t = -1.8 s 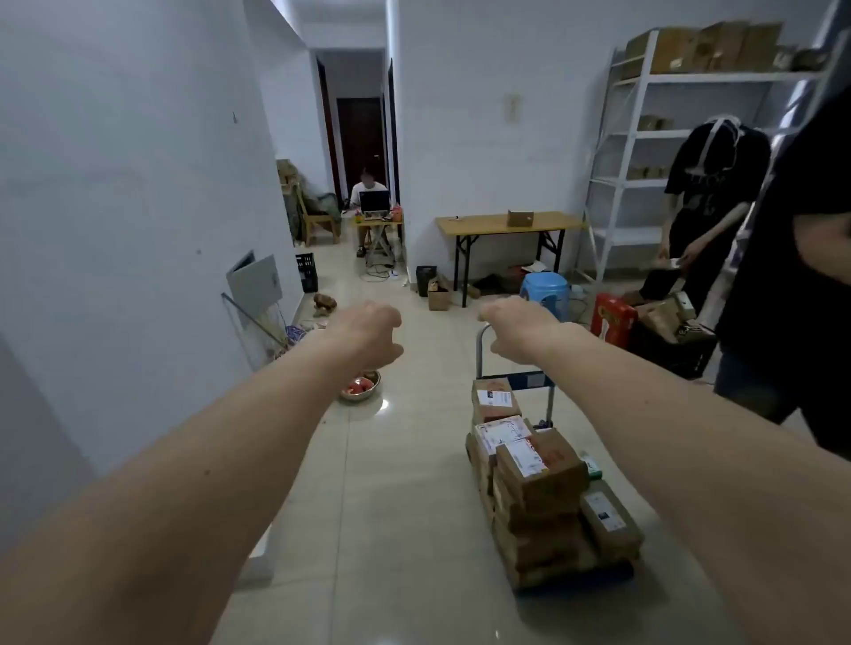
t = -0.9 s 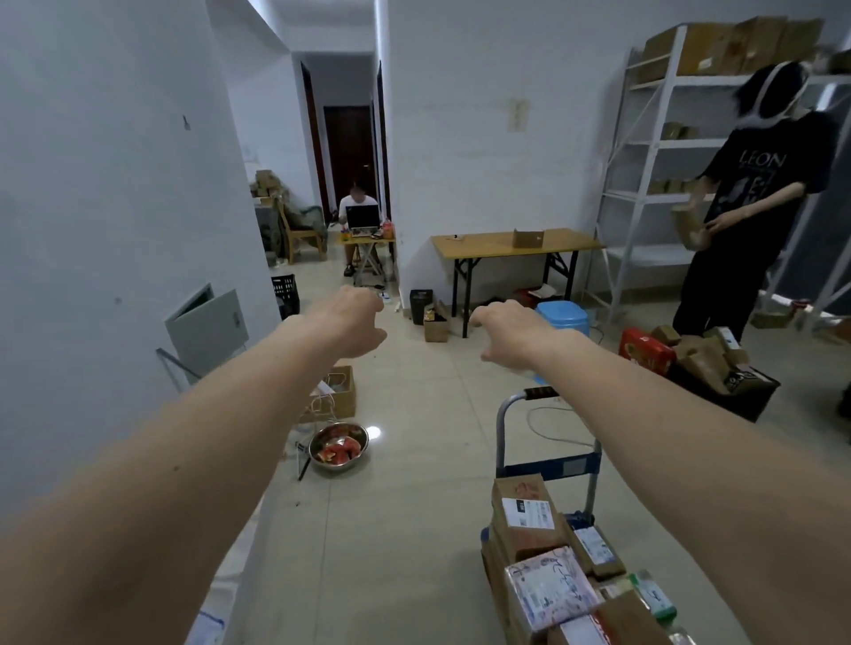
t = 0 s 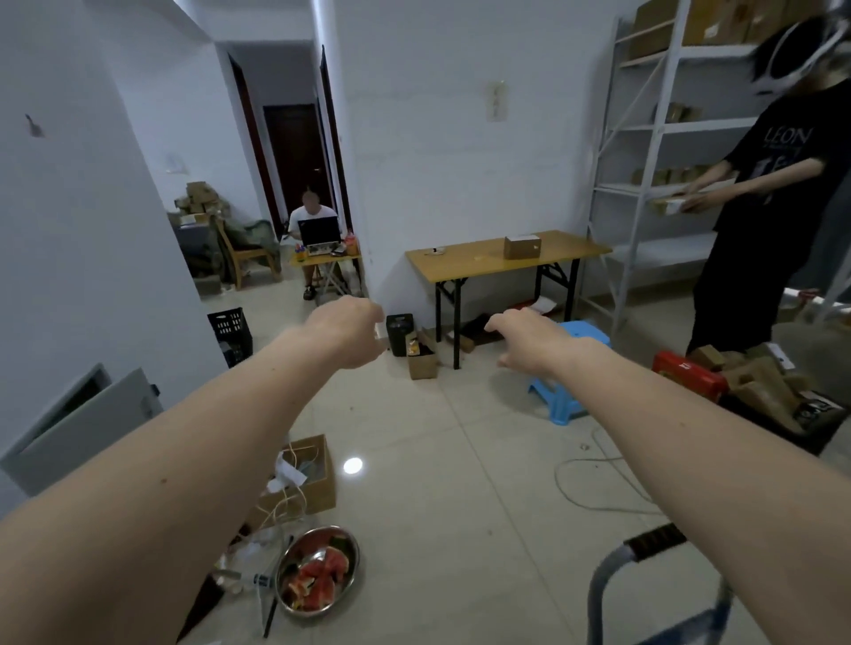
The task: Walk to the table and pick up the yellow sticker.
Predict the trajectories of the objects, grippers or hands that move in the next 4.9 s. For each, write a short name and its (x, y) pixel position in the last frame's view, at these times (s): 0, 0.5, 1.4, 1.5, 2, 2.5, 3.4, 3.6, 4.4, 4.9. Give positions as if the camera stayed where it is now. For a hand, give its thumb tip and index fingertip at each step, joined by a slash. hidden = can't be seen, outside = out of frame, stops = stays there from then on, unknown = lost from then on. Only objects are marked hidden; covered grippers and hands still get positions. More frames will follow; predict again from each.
left hand: (384, 337)/(379, 316) (414, 273)/(412, 269) (426, 230)/(427, 226) (434, 224)/(434, 220) (455, 220)/(454, 217) (470, 210)/(470, 209) (494, 214)/(493, 214) (495, 215)/(494, 215) (498, 234)/(497, 234) (491, 244)/(491, 244)
right hand: (506, 355)/(492, 332) (484, 277)/(473, 267) (461, 236)/(458, 228) (469, 229)/(466, 222) (486, 221)/(482, 215) (487, 214)/(484, 208) (505, 215)/(502, 213) (508, 216)/(504, 214) (510, 227)/(507, 229) (504, 234)/(500, 236)

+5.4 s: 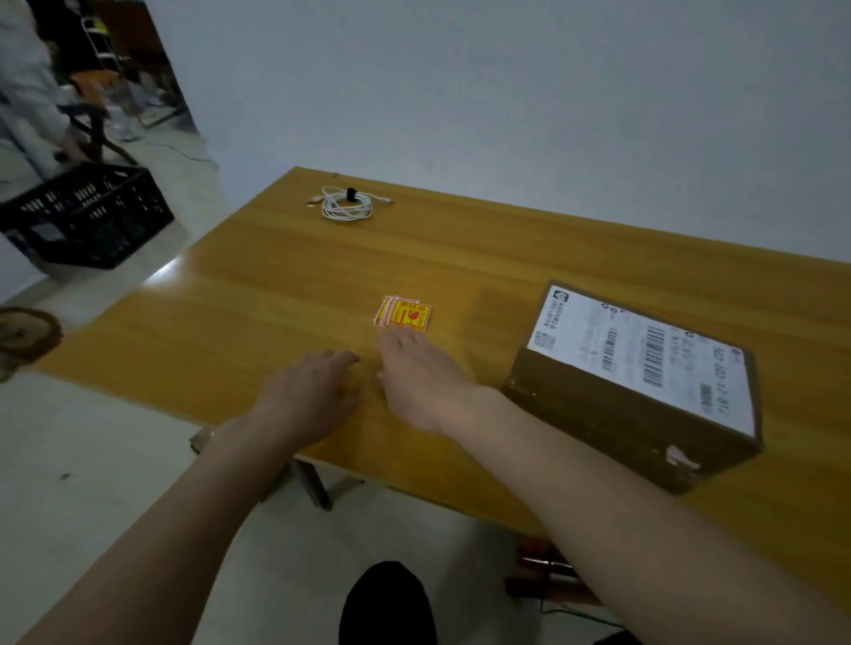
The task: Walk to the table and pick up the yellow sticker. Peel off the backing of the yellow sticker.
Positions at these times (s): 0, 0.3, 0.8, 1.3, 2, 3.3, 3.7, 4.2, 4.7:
yellow fragile sticker: (411, 314) (405, 314) (405, 379) (440, 486) (607, 552) (648, 604) (662, 597) (641, 580) (635, 580)
left hand: (362, 395)/(358, 357) (366, 408)/(351, 365) (368, 406)/(354, 367) (402, 471)/(411, 426) (606, 582)/(633, 592) outside/(704, 623) outside/(689, 625) (674, 616)/(702, 637) (685, 625)/(692, 613)
right hand: (383, 378)/(385, 335) (376, 348)/(415, 308) (383, 430)/(408, 370) (462, 523)/(452, 518) (689, 591)/(679, 608) outside (734, 623)/outside (702, 632)/(702, 622) (725, 611)/(695, 602)

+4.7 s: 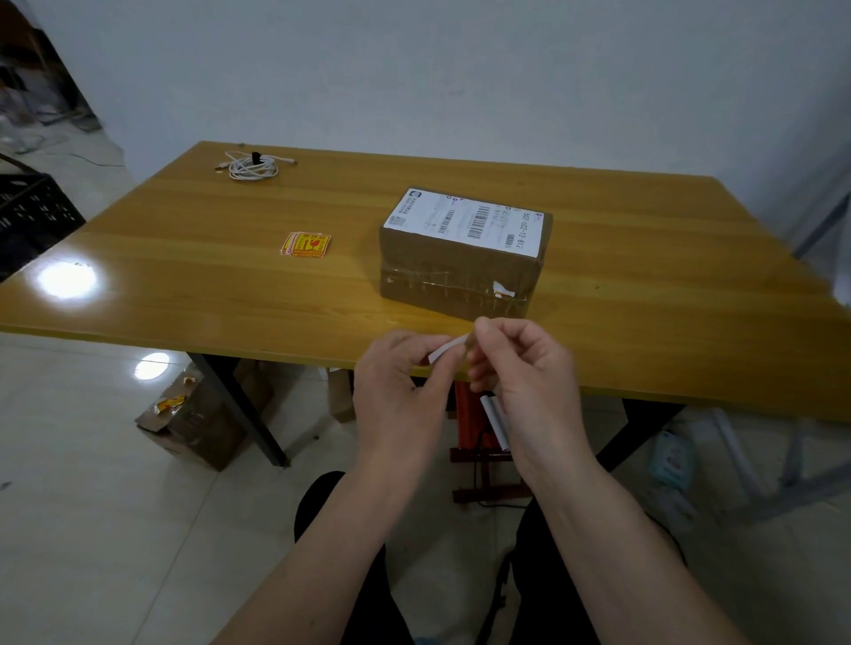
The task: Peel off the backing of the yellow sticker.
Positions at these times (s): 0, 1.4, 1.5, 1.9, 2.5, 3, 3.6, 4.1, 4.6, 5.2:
yellow fragile sticker: (449, 347) (458, 343) (468, 337) (471, 339) (451, 360) (467, 345) (474, 358) (478, 345) (476, 351) (476, 353)
right hand: (477, 324)/(469, 333) (464, 327)/(473, 341) (454, 337)/(456, 352) (470, 336)/(466, 350) (463, 345)/(472, 336) (465, 351)/(468, 331) (478, 346)/(481, 344) (480, 347)/(482, 354) (474, 348)/(473, 360) (471, 349)/(478, 366)

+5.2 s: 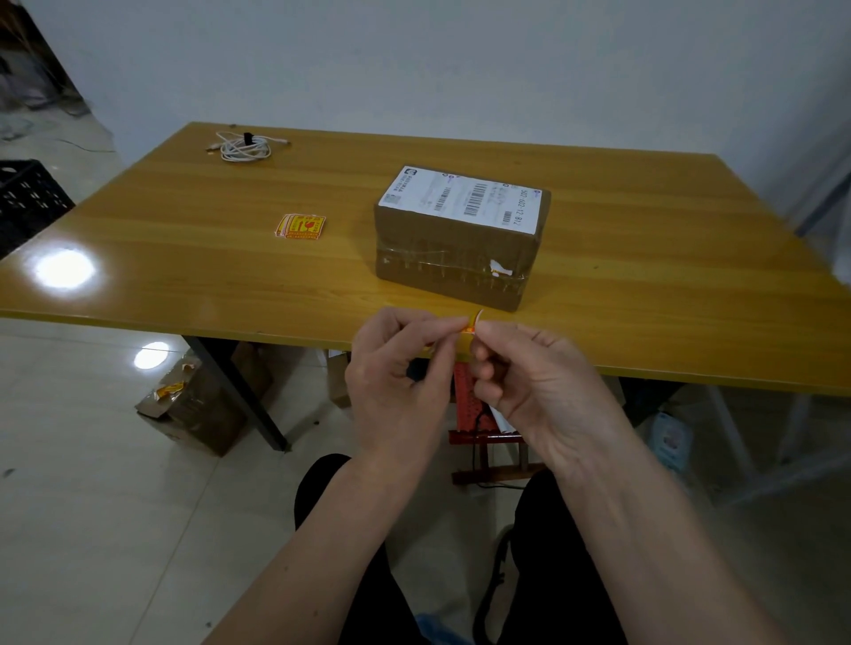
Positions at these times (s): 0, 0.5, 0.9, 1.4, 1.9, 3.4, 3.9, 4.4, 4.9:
yellow fragile sticker: (472, 328) (473, 333) (474, 334) (476, 329) (487, 322) (520, 326) (522, 327) (510, 320) (502, 299)
white sticker backing paper: hidden hidden hidden hidden (492, 318) (539, 323) (563, 326) (608, 316) (580, 303)
left hand: (453, 335)/(459, 319) (458, 333)/(465, 318) (464, 334)/(469, 318) (472, 338)/(478, 319) (472, 324)/(481, 330) (503, 320)/(514, 329) (497, 321)/(505, 333) (481, 314)/(477, 322) (468, 292)/(475, 300)
right hand: (468, 325)/(474, 341) (474, 319)/(480, 340) (472, 328)/(480, 344) (472, 328)/(478, 349) (475, 334)/(476, 353) (519, 328)/(515, 341) (566, 331)/(557, 342) (608, 324)/(604, 333) (564, 303)/(568, 298)

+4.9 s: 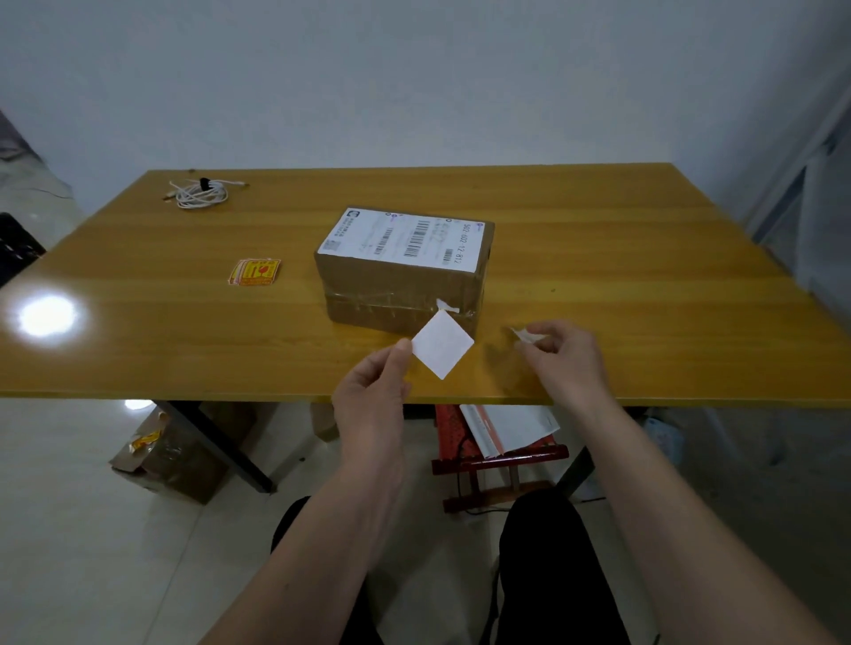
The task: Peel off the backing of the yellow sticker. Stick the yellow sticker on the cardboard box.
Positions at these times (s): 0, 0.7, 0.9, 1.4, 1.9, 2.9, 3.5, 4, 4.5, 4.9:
yellow fragile sticker: (441, 344) (443, 352) (443, 356) (438, 358) (436, 363) (412, 357) (413, 353) (413, 350) (447, 316) (448, 302)
left hand: (407, 340)/(413, 348) (403, 337)/(413, 343) (406, 340)/(414, 339) (403, 353)/(402, 336) (408, 343)/(407, 317) (393, 350)/(393, 349) (387, 351)/(393, 340) (387, 345)/(391, 335) (417, 302)/(407, 243) (416, 302)/(412, 252)
right hand: (514, 337)/(520, 329) (472, 342)/(466, 383) (463, 354)/(457, 390) (457, 370)/(461, 373) (461, 370)/(460, 377) (456, 358)/(446, 358) (428, 352)/(430, 356) (427, 340)/(430, 347) (462, 314)/(462, 313) (466, 301)/(465, 298)

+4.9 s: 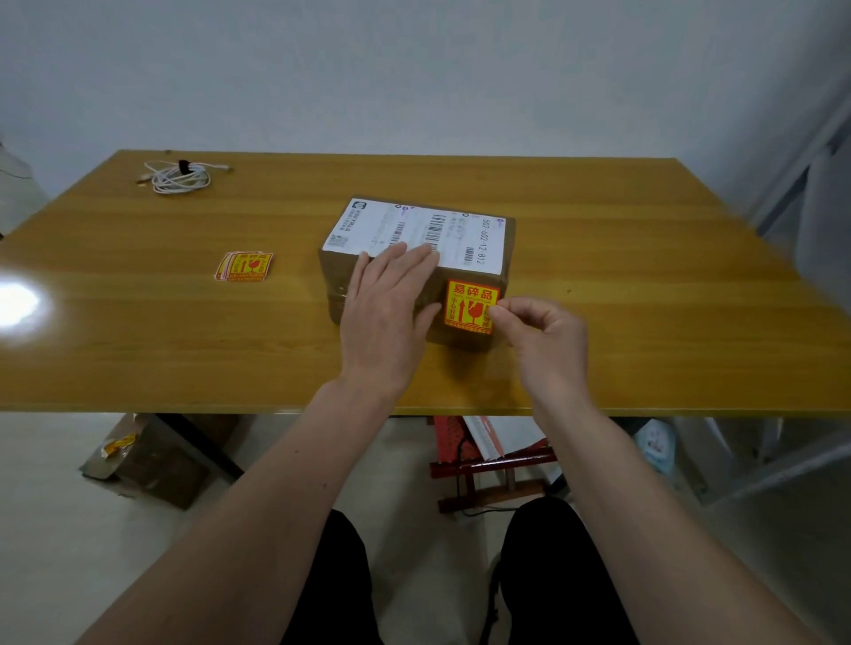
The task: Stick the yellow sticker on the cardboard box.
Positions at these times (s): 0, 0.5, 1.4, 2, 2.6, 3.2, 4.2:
left hand: (432, 306)/(430, 250) (441, 299)/(430, 251) (450, 285)/(433, 253) (450, 285)/(433, 256) (450, 289)/(433, 257) (447, 294)/(432, 256) (453, 311)/(432, 259)
right hand: (489, 306)/(490, 303) (489, 299)/(489, 296) (487, 298)/(489, 297) (511, 299)/(489, 301) (477, 278)/(490, 244) (486, 313)/(492, 254) (493, 318)/(491, 248)

